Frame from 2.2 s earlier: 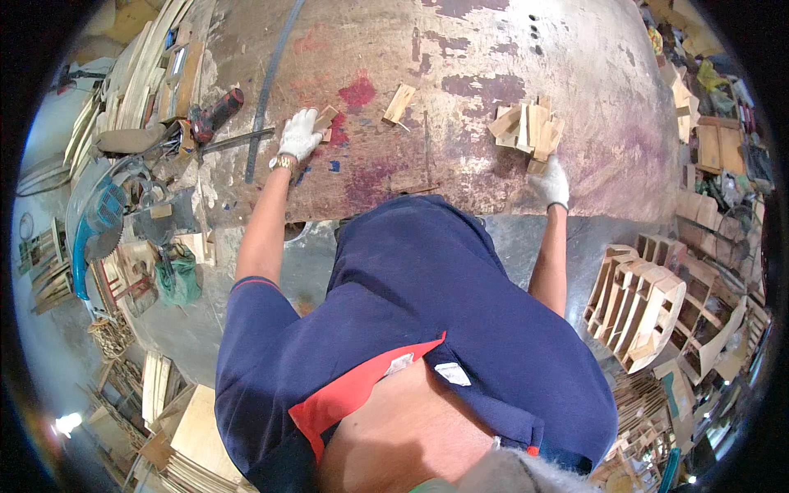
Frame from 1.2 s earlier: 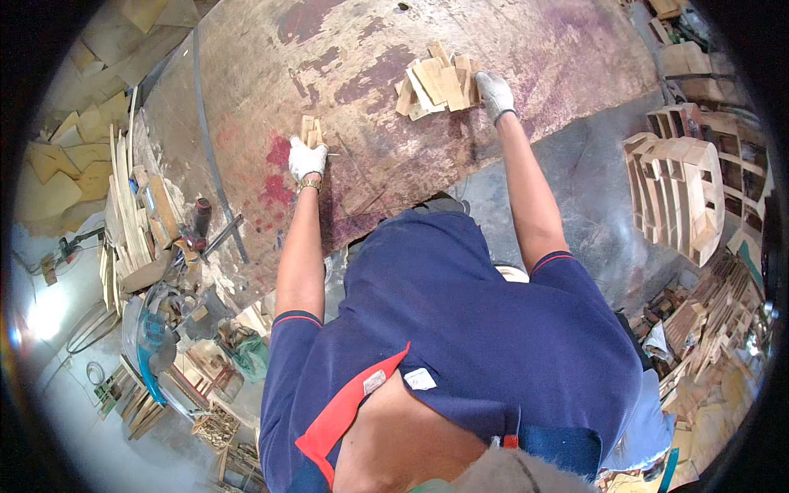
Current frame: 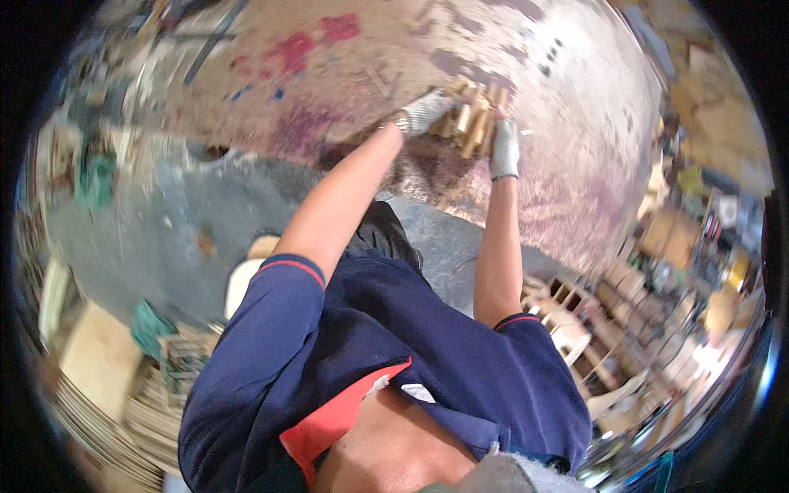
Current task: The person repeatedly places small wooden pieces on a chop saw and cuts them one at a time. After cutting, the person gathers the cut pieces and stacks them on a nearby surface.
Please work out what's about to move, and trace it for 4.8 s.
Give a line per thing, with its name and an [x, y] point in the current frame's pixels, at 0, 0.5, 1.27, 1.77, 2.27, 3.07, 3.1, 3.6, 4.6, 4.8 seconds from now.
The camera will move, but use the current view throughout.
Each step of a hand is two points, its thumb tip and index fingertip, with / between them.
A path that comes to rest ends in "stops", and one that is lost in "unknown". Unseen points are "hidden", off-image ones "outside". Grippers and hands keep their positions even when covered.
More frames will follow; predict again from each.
bunch of small wooden blocks: [473, 115] [303, 146] [245, 323] [296, 302] [295, 318] stops
left hand: [470, 97]/[470, 101] [292, 135]/[292, 124] [241, 342]/[255, 332] [294, 315]/[302, 310] [310, 309]/[316, 301] [319, 309]/[325, 304] [314, 309]/[320, 304] [235, 300]/[240, 299] [252, 288]/[260, 294] [239, 287]/[250, 290]
right hand: [503, 109]/[496, 110] [292, 122]/[298, 107] [229, 315]/[239, 304] [286, 299]/[291, 291] [286, 309]/[292, 297] [298, 177]/[306, 174] [302, 186]/[309, 180] [118, 129]/[119, 113] [214, 128]/[220, 110] [210, 150]/[220, 135]

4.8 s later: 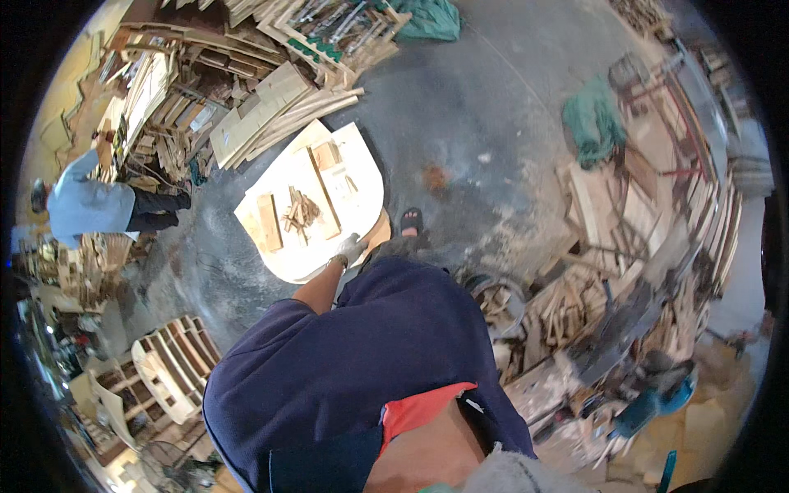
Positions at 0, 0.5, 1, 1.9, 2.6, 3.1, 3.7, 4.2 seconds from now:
wooden seat frame with zigzag springs and green webbing: [339, 27] [339, 27] [339, 27] [339, 27] [338, 19] [338, 17] [354, 64] [359, 219]
left hand: [368, 243]/[356, 238] [340, 223]/[346, 236] [368, 165]/[366, 172] [341, 121]/[344, 128] [494, 80]/[500, 86] [483, 66]/[489, 71] [490, 140]/[491, 145] [435, 249]/[434, 249]
right hand: [484, 319]/[486, 323] [500, 239]/[501, 248] [518, 173]/[523, 184] outside [336, 5]/[322, 1] [356, 5]/[348, 6] [351, 37]/[329, 41] [318, 166]/[290, 193]

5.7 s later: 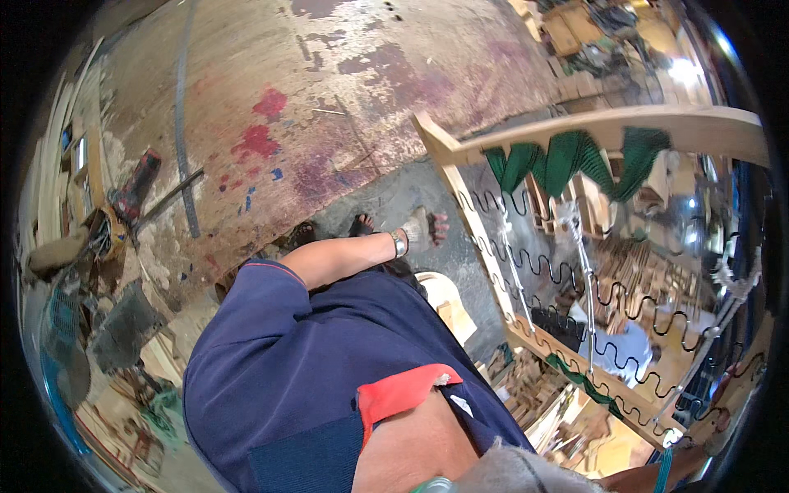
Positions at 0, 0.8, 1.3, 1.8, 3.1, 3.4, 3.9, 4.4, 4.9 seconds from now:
wooden seat frame with zigzag springs and green webbing: [604, 271] [407, 92] [357, 106] [166, 293] stops
left hand: [436, 203]/[458, 215] [352, 228]/[367, 220] [356, 190]/[366, 180] [304, 266]/[315, 243] [329, 431]/[329, 425] [313, 446]/[313, 437] [263, 483]/[267, 474] [203, 464]/[206, 456] [179, 430]/[187, 427]
right hand: [673, 378]/[686, 358] outside [419, 105]/[377, 87] [345, 286]/[328, 267] [226, 335]/[227, 319] [209, 384]/[210, 371] [210, 419]/[214, 410] [220, 413]/[227, 407] [215, 389]/[220, 381]

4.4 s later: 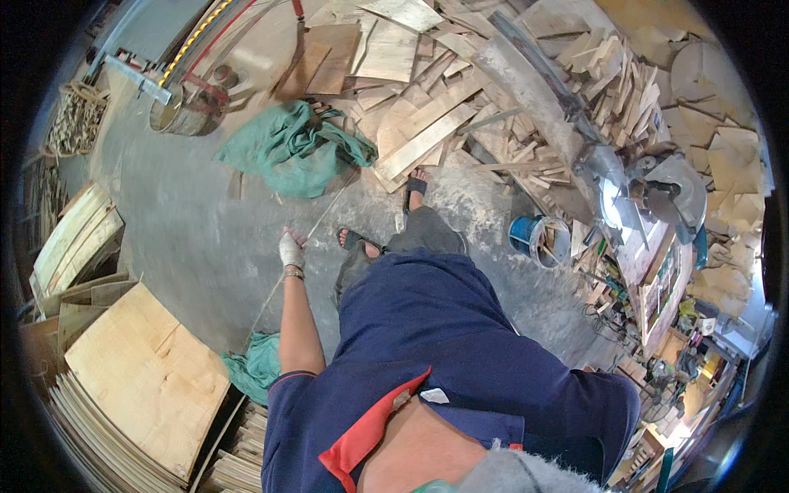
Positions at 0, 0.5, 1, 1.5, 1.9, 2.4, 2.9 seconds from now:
left hand: [282, 225]/[293, 227] [375, 193]/[370, 202] [387, 234]/[373, 237] [369, 227]/[357, 229] [355, 223]/[347, 229] [405, 224]/[389, 227] [291, 257]/[295, 256]
right hand: [475, 268]/[478, 273] [492, 255]/[495, 257] [434, 182]/[437, 186] [407, 136]/[411, 131] [410, 135]/[410, 129] [418, 201]/[416, 196] [358, 139]/[366, 141]

